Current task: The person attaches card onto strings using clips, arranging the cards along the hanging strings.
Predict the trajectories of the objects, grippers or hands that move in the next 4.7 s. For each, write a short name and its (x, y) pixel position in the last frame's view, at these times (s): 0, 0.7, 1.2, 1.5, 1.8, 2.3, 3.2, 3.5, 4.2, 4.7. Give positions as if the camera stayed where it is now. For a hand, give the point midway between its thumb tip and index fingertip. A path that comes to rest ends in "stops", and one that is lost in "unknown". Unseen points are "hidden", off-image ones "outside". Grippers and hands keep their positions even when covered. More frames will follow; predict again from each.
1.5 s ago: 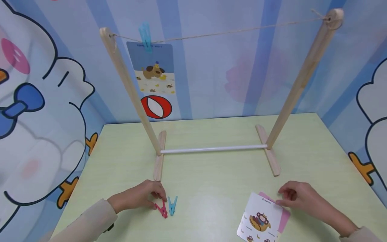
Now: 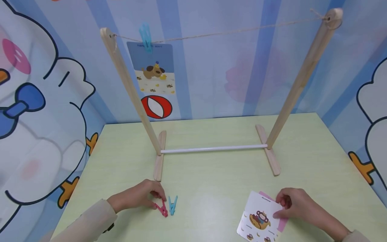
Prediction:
red clothespin: (163, 210) (163, 209) (162, 206) (161, 201) (161, 197) (161, 189) (162, 182) (162, 181) (161, 178) (161, 175)
white monkey card: (259, 219) (260, 218) (261, 217) (261, 217) (262, 216) (264, 214) (264, 210) (263, 208) (263, 202) (262, 196)
left hand: (164, 198) (164, 198) (163, 195) (162, 191) (161, 187) (160, 181) (161, 176) (161, 176) (160, 172) (159, 169)
right hand: (268, 201) (269, 202) (269, 200) (268, 200) (269, 198) (270, 194) (270, 186) (269, 184) (270, 177) (270, 171)

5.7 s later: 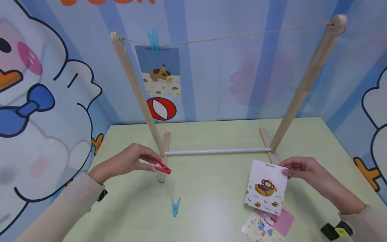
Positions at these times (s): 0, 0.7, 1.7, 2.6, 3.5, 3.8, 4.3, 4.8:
red clothespin: (163, 168) (167, 155) (172, 138) (175, 127) (178, 111) (179, 107) (180, 102) (182, 94)
white monkey card: (266, 188) (266, 179) (261, 165) (254, 154) (247, 137) (242, 130) (235, 119) (233, 111)
left hand: (162, 162) (165, 151) (169, 135) (171, 124) (173, 109) (174, 105) (174, 100) (176, 92)
right hand: (274, 164) (272, 156) (271, 147) (264, 137) (257, 120) (253, 113) (246, 103) (245, 97)

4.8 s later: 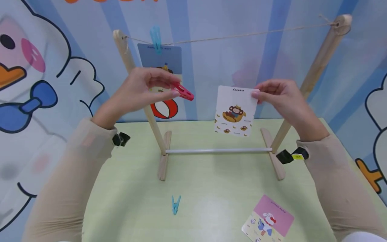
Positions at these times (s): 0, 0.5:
red clothespin: (184, 93) (189, 80)
white monkey card: (235, 111) (231, 101)
left hand: (178, 90) (182, 80)
right hand: (247, 96) (245, 86)

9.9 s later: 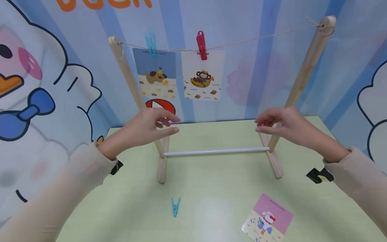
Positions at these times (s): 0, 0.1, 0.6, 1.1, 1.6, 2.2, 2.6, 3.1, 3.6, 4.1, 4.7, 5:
left hand: (180, 127) (180, 131) (182, 145) (183, 156) (182, 167) (181, 177) (179, 183) (178, 190) (177, 195) stops
right hand: (251, 127) (252, 129) (256, 135) (262, 144) (268, 152) (270, 166) (272, 174) (274, 184) (274, 192) (276, 199) (277, 204) (277, 206)

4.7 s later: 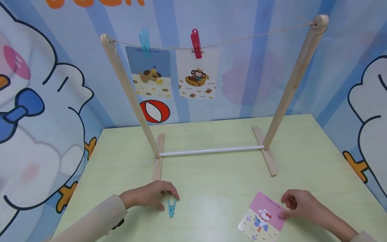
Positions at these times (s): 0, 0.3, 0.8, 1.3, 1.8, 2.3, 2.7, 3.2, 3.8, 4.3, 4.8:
light blue clothespin: (172, 208) (172, 208) (171, 208) (171, 208) (172, 207) (174, 204) (174, 202) (176, 201) (176, 199) (176, 197) (176, 190)
pink rabbit card: (263, 218) (263, 218) (263, 218) (263, 218) (264, 217) (264, 217) (264, 217) (267, 216) (269, 216) (269, 215) (265, 211)
left hand: (173, 198) (173, 198) (174, 198) (174, 198) (174, 197) (175, 195) (175, 194) (175, 194) (176, 193) (176, 190) (175, 183)
right hand: (272, 202) (273, 204) (273, 203) (273, 206) (274, 206) (272, 206) (273, 205) (273, 200) (274, 197) (272, 191) (270, 185)

